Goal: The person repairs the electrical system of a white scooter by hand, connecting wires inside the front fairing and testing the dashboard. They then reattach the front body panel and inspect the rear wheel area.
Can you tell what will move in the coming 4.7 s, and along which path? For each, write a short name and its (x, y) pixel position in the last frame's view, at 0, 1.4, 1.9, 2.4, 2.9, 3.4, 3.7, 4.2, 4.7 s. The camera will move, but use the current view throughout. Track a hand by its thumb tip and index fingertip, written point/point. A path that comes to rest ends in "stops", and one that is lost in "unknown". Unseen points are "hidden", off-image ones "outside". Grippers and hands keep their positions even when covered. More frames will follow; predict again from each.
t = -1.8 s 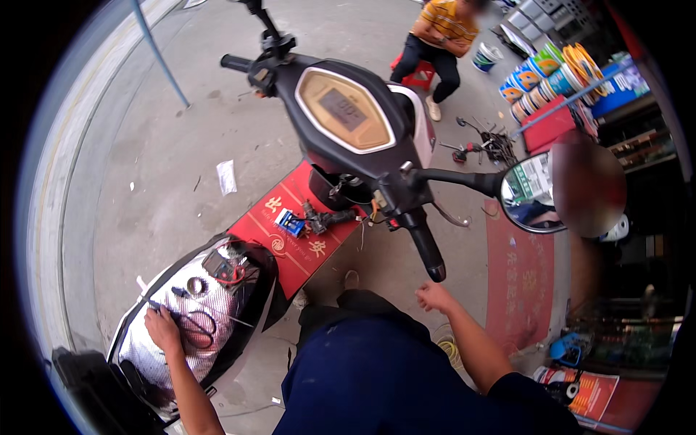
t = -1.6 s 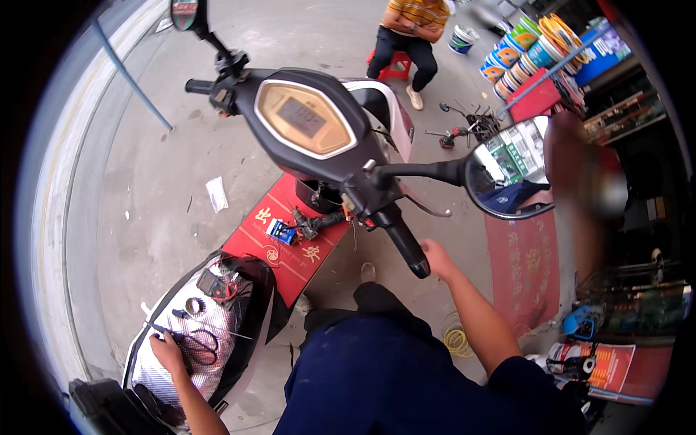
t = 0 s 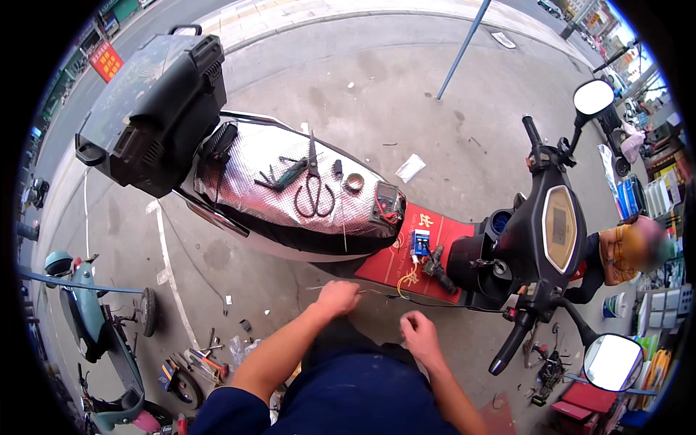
large metal scissors: (313, 179) (395, 290) (386, 283) (391, 266) (336, 181) (325, 190) stops
black cable with white connectors: (381, 294) (452, 278) (447, 274) (433, 286) (392, 320) (436, 310) (439, 342) (513, 342) (530, 336)
left hand: (360, 297)/(353, 297) (372, 244)/(368, 249) (366, 247)/(360, 256) (353, 247)/(350, 255) (347, 309)/(349, 292) (349, 304)/(356, 302) (374, 299)/(371, 299) (466, 321)/(462, 317) (513, 306)/(516, 301)
right hand: (402, 315)/(401, 315) (410, 296)/(384, 314) (406, 290)/(375, 308) (399, 289)/(391, 295) (333, 203)/(352, 204) (340, 251)/(345, 243) (386, 322)/(386, 322) (527, 390)/(525, 389) (541, 361)/(537, 361)

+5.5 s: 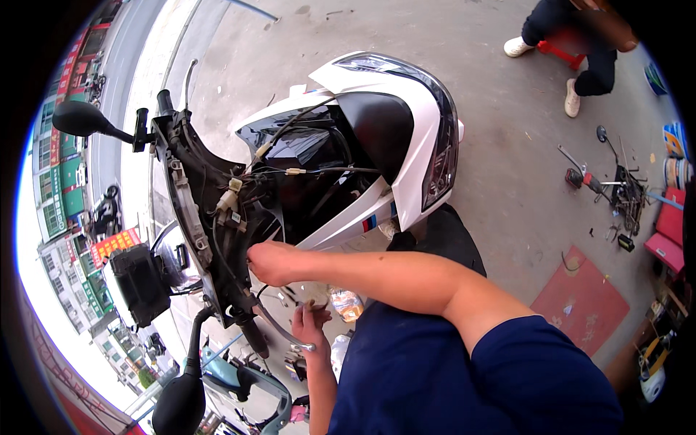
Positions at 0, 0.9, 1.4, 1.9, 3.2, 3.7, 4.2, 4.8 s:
black cable with white connectors: (285, 291) (257, 251) (254, 238) (253, 240) (288, 263) (256, 236) (253, 225) (248, 232)
left hand: (309, 306)/(317, 302) (246, 246)/(245, 236) (245, 240)/(241, 233) (239, 234)/(235, 227) (230, 238)/(229, 217) (241, 231)/(239, 218) (234, 229)/(234, 220) (238, 233)/(235, 225)
right hand: (255, 264)/(264, 263) (257, 232)/(251, 227) (221, 220)/(222, 219) (228, 236)/(238, 217) (227, 239)/(229, 224) (230, 219)/(230, 211) (230, 201)/(231, 199) (225, 218)/(227, 212)

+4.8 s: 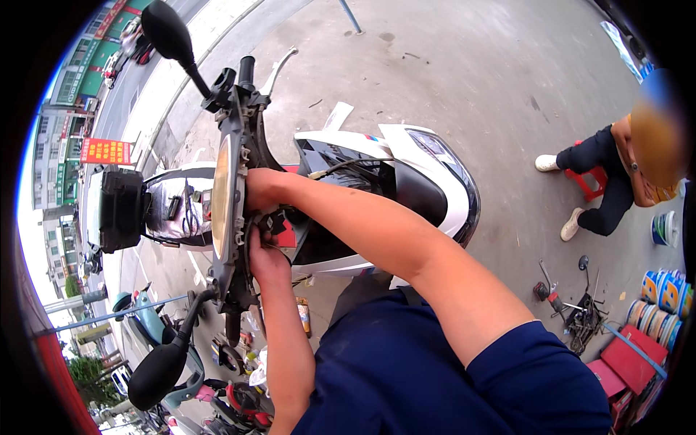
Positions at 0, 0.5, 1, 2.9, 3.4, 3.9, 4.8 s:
black cable with white connectors: (265, 231) (276, 268) (280, 258) (304, 181) (312, 191) stops
left hand: (257, 228)/(258, 220) (291, 284)/(282, 278) (281, 267)/(287, 262) (302, 221)/(300, 215) (290, 193)/(297, 187) (300, 193)/(303, 184) (299, 187)/(303, 184)
right hand: (249, 207)/(252, 201) (272, 143)/(277, 147) (271, 99)/(272, 105) (314, 168)/(311, 147) (315, 206)/(321, 191) (311, 195)/(318, 181) (308, 192)/(323, 187)

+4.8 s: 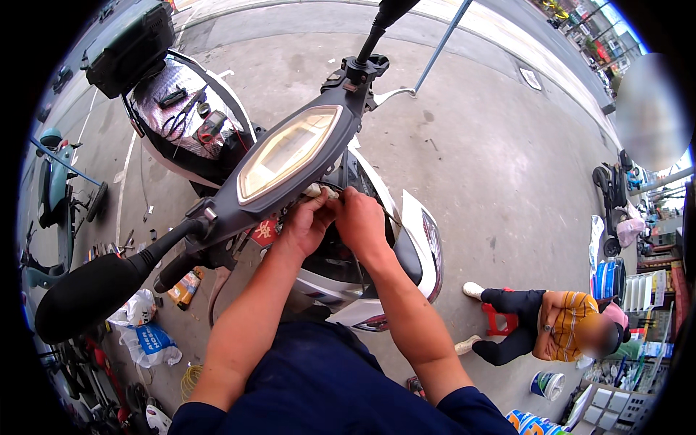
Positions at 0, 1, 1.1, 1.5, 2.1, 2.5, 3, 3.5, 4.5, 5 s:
black cable with white connectors: (332, 199) (341, 195) (346, 191) (334, 159) (300, 145) (315, 144) (283, 169) (284, 169) (286, 168) (268, 170)
left hand: (324, 189)/(328, 190) (308, 229)/(309, 225) (309, 230)/(309, 224) (335, 198)/(318, 160) (324, 214)/(341, 175) (311, 185)/(311, 151) (298, 243)/(311, 203) (314, 204)/(325, 166) (246, 213)/(239, 202) (231, 212)/(248, 200)
right hand: (332, 201)/(345, 206) (359, 192)/(360, 186) (367, 179)/(369, 171) (347, 152)/(338, 146) (306, 144)/(304, 145) (325, 175)/(322, 161) (297, 147)/(308, 140) (299, 163)/(297, 154) (309, 159)/(308, 152) (252, 219)/(251, 218)

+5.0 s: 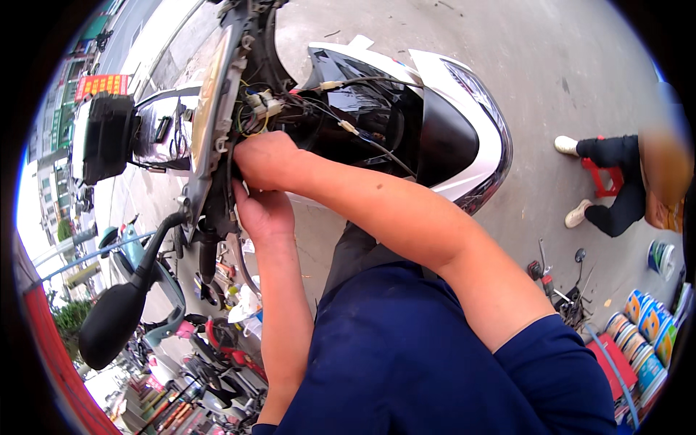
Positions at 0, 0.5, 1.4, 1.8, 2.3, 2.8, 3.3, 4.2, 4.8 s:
black cable with white connectors: (241, 122) (262, 124) (251, 134) (254, 128) (257, 127) (264, 122) (251, 104) (244, 120) (254, 125)
left hand: (233, 178)/(246, 157) (243, 160)/(256, 145) (230, 163)/(239, 155) (235, 159)/(241, 152) (236, 159)/(246, 151) (235, 157)/(241, 153) (235, 157)/(241, 154) (258, 160)/(255, 153) (261, 128)/(262, 120)
right hand: (252, 173)/(254, 171) (282, 150)/(281, 128) (250, 100)/(262, 86) (251, 101)/(257, 94) (249, 115)/(261, 109) (311, 87)/(295, 62) (249, 68)/(252, 61) (250, 93)/(263, 71) (237, 125)/(258, 112)

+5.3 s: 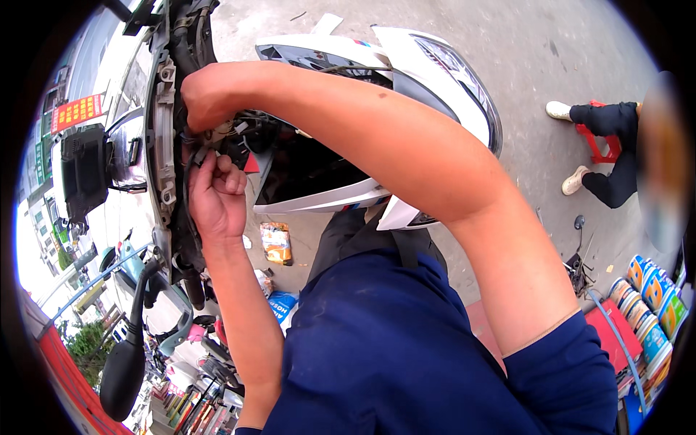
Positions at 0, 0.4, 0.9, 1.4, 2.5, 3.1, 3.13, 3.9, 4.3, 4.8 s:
black cable with white connectors: (204, 144) (199, 155) (205, 145) (202, 152) (207, 198) (212, 162) (211, 160) (203, 177) (205, 177) (206, 200)
left hand: (213, 154)/(202, 136) (225, 166)/(214, 151) (209, 169)/(208, 166) (202, 201)/(221, 190) (204, 217)/(210, 201) (202, 201)/(213, 195) (201, 202)/(212, 195) (204, 211)/(208, 205) (206, 205)/(210, 200) (213, 210)/(207, 193)
right hand: (195, 131)/(208, 116) (205, 135)/(205, 131) (224, 116)/(239, 94) (206, 126)/(206, 116) (206, 192)/(209, 212) (247, 135)/(253, 124) (246, 134)/(253, 123) (232, 137)/(233, 127) (229, 157)/(223, 143) (220, 191)/(204, 183)

